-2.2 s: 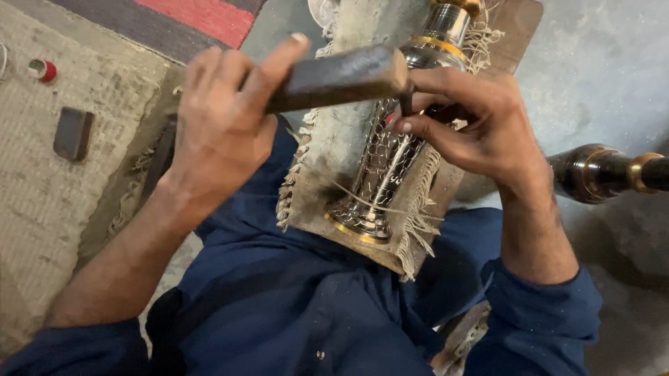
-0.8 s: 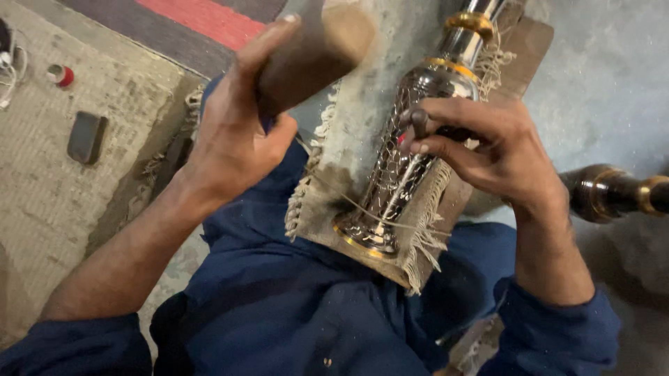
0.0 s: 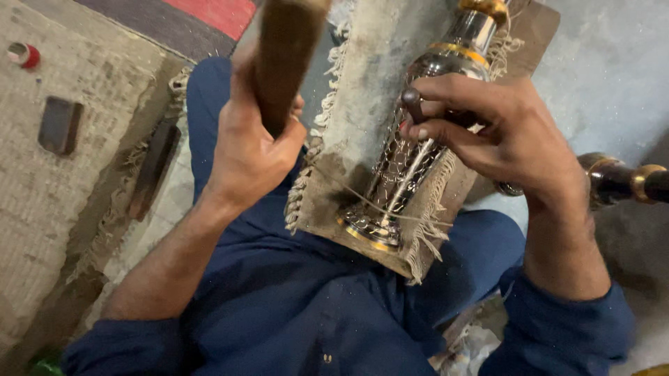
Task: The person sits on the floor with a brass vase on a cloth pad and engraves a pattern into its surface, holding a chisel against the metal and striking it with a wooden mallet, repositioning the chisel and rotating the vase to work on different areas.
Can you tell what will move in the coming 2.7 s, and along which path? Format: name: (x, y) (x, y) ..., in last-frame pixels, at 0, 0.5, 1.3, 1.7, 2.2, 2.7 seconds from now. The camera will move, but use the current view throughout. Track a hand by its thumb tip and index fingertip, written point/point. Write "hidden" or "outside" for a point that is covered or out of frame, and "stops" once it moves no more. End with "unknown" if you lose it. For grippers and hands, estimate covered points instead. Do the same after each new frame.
wooden mallet stick: (282, 65) (241, 62) (291, 104) (298, 102) (298, 102) (306, 105)
metal chisel with red tip: (411, 108) (403, 116) (529, 144) (511, 165) (510, 261) (496, 172)
engraved metal vase with gold bands: (423, 125) (423, 125) (423, 125) (425, 121) (437, 128) (439, 135)
left hand: (297, 111)/(271, 45) (288, 105)/(286, 49) (299, 100)/(287, 118) (362, 242)/(374, 235) (401, 275)/(408, 283) (309, 134)/(319, 92)
right hand: (426, 128)/(418, 85) (418, 138)/(404, 98) (507, 121)/(520, 130) (499, 159)/(509, 156) (513, 258)/(519, 250) (475, 172)/(507, 164)

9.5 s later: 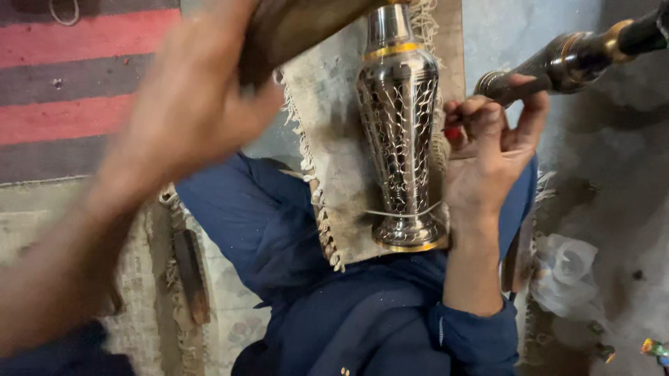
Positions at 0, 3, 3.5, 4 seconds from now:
wooden mallet stick: (287, 31) hidden outside hidden
metal chisel with red tip: (500, 102) (451, 72) (440, 77) (442, 73)
right hand: (486, 107)/(510, 85) (432, 82)/(461, 49) (427, 85)/(452, 55) (425, 81)/(450, 45)

